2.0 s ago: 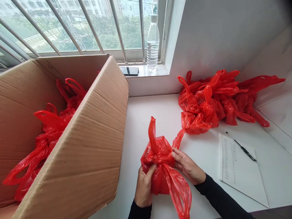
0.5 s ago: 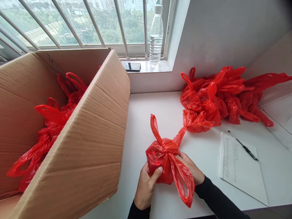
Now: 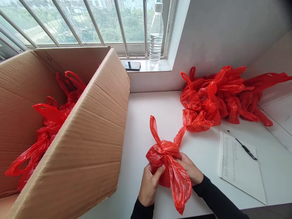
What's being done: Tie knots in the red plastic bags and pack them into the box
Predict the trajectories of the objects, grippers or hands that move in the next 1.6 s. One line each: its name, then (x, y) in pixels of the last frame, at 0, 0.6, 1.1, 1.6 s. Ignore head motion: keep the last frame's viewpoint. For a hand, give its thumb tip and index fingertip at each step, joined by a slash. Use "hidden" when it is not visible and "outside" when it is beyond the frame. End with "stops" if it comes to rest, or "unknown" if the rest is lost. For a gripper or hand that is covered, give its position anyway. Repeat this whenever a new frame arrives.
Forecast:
left hand: (165, 165)/(166, 163) (165, 164)/(166, 162) (166, 164)/(167, 161) (160, 159)/(161, 159)

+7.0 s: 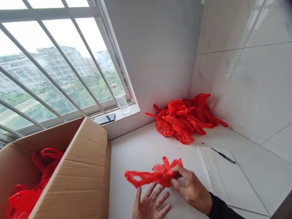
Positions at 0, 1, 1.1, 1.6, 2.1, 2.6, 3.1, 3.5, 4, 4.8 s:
knotted red plastic bag: (166, 173) (164, 217) (164, 218) outside (167, 218) outside (165, 217) (167, 215) (165, 214) (165, 213)
left hand: (148, 187)/(159, 183) (151, 201)/(155, 193) (152, 202)/(155, 196) (168, 215)/(165, 199) (164, 218)/(161, 204) outside/(154, 209) outside/(156, 201) (160, 218)/(164, 215) (160, 214)/(159, 204) (167, 216)/(168, 200)
right hand: (172, 182)/(171, 181) (165, 201)/(160, 193) (166, 199)/(161, 191) (164, 202)/(164, 202) (168, 210)/(166, 208) (172, 209)/(165, 194) (170, 209)/(167, 203) (170, 206)/(173, 214) (170, 202)/(165, 198) (169, 200)/(166, 199)

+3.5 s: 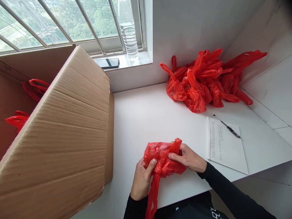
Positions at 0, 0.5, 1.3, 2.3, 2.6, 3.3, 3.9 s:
knotted red plastic bag: (163, 159) (161, 157) (163, 157) (159, 154) stops
left hand: (156, 159)/(159, 158) (157, 157)/(155, 150) (164, 160)/(165, 149) (163, 160)/(162, 150) (161, 157)/(161, 146) (162, 159)/(160, 153) (166, 163)/(164, 162)
right hand: (168, 154)/(168, 159) (169, 152)/(164, 147) (169, 150)/(164, 148) (169, 154)/(166, 153) (169, 153)/(166, 154) (169, 159)/(166, 153) (170, 149)/(168, 155)

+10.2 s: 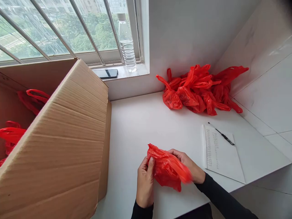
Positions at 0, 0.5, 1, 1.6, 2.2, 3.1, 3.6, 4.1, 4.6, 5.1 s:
knotted red plastic bag: (165, 168) (166, 172) (165, 173) (163, 168) (165, 166) (164, 169) (163, 170) (161, 167) (162, 171) (159, 167)
left hand: (156, 159)/(158, 155) (161, 167)/(161, 164) (158, 163)/(159, 156) (156, 166)/(151, 153) (161, 168)/(157, 155) (161, 166)/(163, 164) (159, 164)/(159, 158) (160, 166)/(163, 165) (156, 163)/(157, 157) (157, 167)/(150, 153)
right hand: (168, 160)/(164, 159) (165, 163)/(163, 161) (165, 162)/(161, 162) (168, 157)/(162, 154) (169, 158)/(163, 149) (169, 156)/(161, 153) stops

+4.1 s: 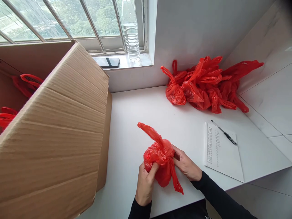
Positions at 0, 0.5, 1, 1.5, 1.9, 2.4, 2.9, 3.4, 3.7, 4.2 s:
knotted red plastic bag: (160, 162) (161, 165) (158, 161) (155, 159) (157, 156) (158, 156) (158, 155) (158, 155) (160, 152) (158, 151)
left hand: (159, 160)/(162, 159) (156, 157)/(157, 152) (156, 162)/(149, 147) (149, 156)/(147, 147) (157, 161)/(156, 152) (159, 160)/(161, 155) (158, 159)/(163, 159) (161, 161)/(162, 159) (164, 163)/(161, 154) (163, 163)/(163, 158)
right hand: (168, 155)/(161, 148) (166, 158)/(160, 149) (167, 154)/(160, 150) (165, 164)/(158, 156) (164, 165)/(160, 155) (167, 154)/(165, 155) (166, 153)/(161, 154) (165, 158)/(160, 157) (169, 150)/(161, 149) (167, 154)/(160, 153)

